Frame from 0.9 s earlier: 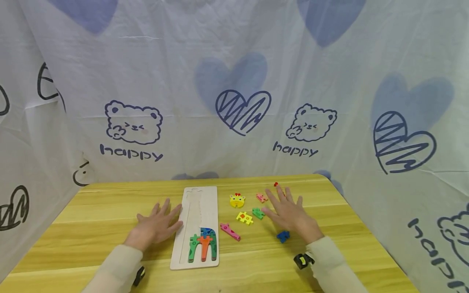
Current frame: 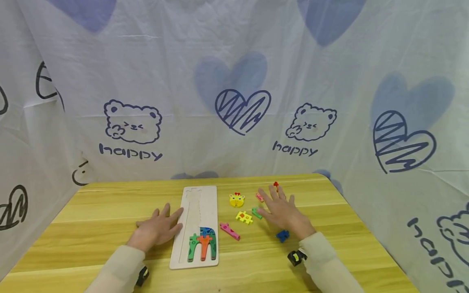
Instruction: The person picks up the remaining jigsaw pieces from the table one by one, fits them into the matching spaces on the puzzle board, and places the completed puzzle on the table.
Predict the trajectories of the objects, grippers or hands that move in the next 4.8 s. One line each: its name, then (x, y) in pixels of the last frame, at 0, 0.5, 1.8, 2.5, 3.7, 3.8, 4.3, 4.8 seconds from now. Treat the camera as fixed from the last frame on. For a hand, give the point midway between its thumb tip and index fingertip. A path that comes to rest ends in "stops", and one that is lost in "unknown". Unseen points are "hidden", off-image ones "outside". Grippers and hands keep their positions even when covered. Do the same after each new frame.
right hand: (256, 195) (244, 194) (232, 199) (231, 198) (231, 200) (231, 200) (230, 199) (226, 198)

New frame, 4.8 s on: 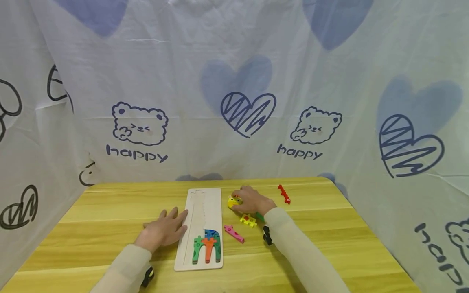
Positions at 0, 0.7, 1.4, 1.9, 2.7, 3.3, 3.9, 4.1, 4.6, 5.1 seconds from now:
yellow giraffe head puzzle piece: (234, 201) (222, 198) (202, 195) (198, 198) stops
right hand: (230, 200) (217, 196) (200, 193) (195, 195) (196, 195) (196, 196) (203, 192) (207, 191) (219, 194) (233, 193)

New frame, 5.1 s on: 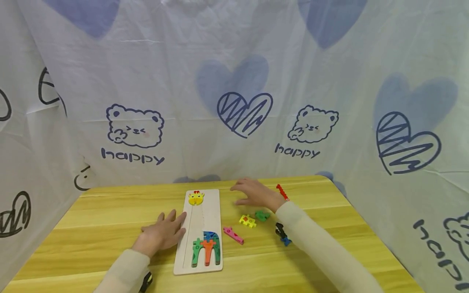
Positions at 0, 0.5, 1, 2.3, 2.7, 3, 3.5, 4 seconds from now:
right hand: (232, 194) (243, 193) (255, 195) (260, 200) (262, 203) (264, 201) (271, 205) (278, 225)

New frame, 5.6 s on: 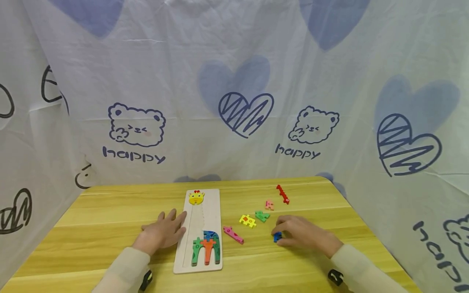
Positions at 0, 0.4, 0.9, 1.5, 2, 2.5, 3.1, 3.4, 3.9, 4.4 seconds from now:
small blue puzzle piece: (278, 237) (265, 231) (252, 224) (243, 222) (239, 220) (229, 217) (216, 212) (210, 209) (202, 207) (195, 207)
right hand: (270, 234) (258, 228) (246, 222) (238, 220) (235, 219) (225, 215) (212, 210) (206, 208) (198, 206) (193, 205)

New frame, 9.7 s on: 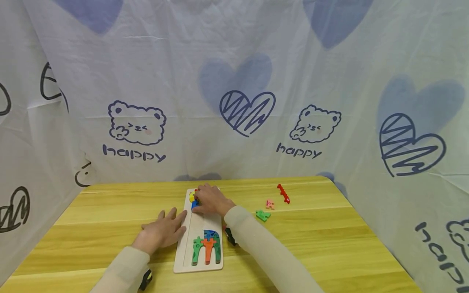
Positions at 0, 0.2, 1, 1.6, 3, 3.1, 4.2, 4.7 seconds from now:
small light pink puzzle piece: (270, 204) (270, 204) (270, 204) hidden (270, 205) (270, 205) (268, 206) (263, 199)
right hand: (194, 202) (195, 203) (201, 200) (230, 197) (265, 203) (266, 203) (264, 202) (257, 197)

